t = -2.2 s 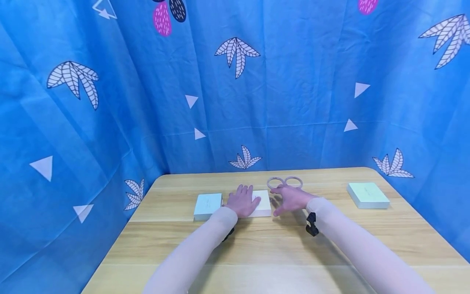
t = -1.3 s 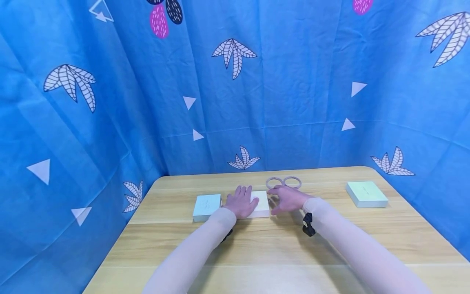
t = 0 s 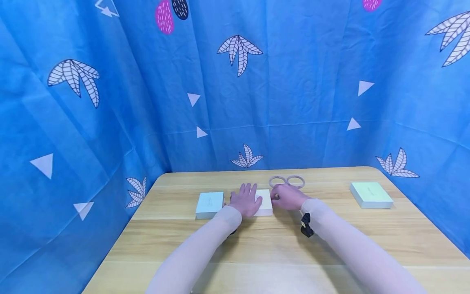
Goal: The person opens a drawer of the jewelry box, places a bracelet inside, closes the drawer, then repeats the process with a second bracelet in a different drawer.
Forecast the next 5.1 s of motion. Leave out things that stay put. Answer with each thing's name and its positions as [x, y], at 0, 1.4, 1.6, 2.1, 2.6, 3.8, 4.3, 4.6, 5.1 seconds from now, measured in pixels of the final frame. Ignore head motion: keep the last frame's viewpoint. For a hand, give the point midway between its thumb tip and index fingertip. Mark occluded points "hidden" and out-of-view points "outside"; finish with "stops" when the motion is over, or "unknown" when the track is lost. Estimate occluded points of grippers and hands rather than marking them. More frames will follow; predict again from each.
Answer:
right hand: [269, 203] [275, 203] [275, 203] [279, 203] [283, 202] [289, 202] stops

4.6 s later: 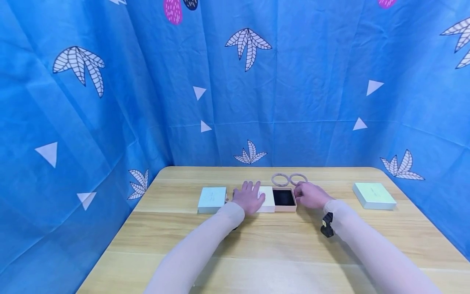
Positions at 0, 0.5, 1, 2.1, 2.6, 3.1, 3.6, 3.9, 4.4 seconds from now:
right hand: [294, 201] [293, 197] [287, 184] [274, 181] stops

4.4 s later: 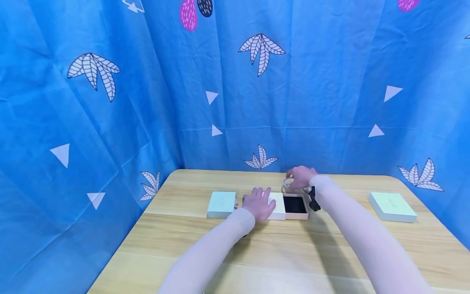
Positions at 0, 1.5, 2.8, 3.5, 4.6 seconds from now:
pale bangle bracelet: [290, 185] [295, 194] [291, 202] stops
right hand: [285, 184] [290, 197] [285, 204] [285, 205] [296, 205]

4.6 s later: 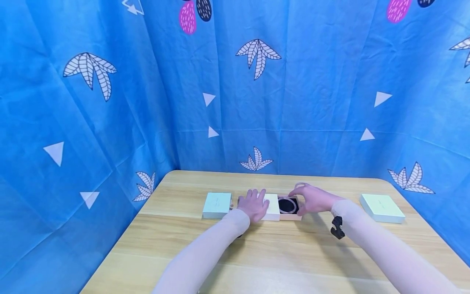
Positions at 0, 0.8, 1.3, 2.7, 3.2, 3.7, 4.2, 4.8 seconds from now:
right hand: [291, 207] [295, 208] [294, 206] [287, 205] [285, 205] [282, 205] [280, 205] [277, 205]

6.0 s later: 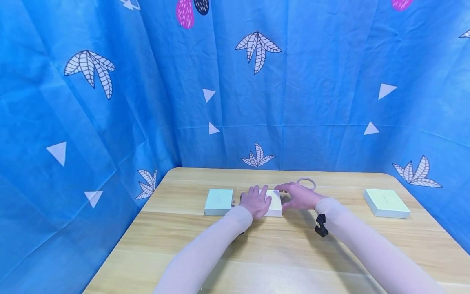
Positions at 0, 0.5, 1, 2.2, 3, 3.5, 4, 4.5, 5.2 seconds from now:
white jewelry box: [270, 203] [270, 203] [270, 203] [270, 204] [260, 203] [252, 204] [247, 205] stops
left hand: [266, 191] [266, 191] [267, 191] [263, 201] [253, 201] [245, 201] [240, 202] [239, 202] [233, 204]
right hand: [275, 199] [276, 199] [275, 194] [273, 204] [264, 202] [256, 203] [250, 204] stops

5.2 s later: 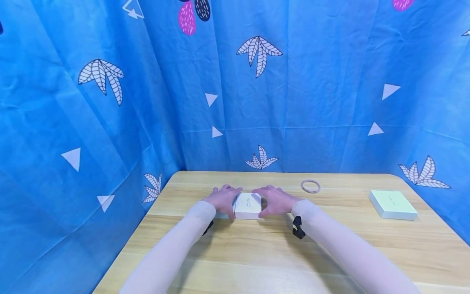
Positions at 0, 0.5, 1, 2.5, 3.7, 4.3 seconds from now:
left hand: [236, 205] [237, 205] [250, 196] [258, 194] [258, 194] unknown
right hand: [252, 205] [252, 206] [256, 205] [278, 208] [326, 204] [347, 202]

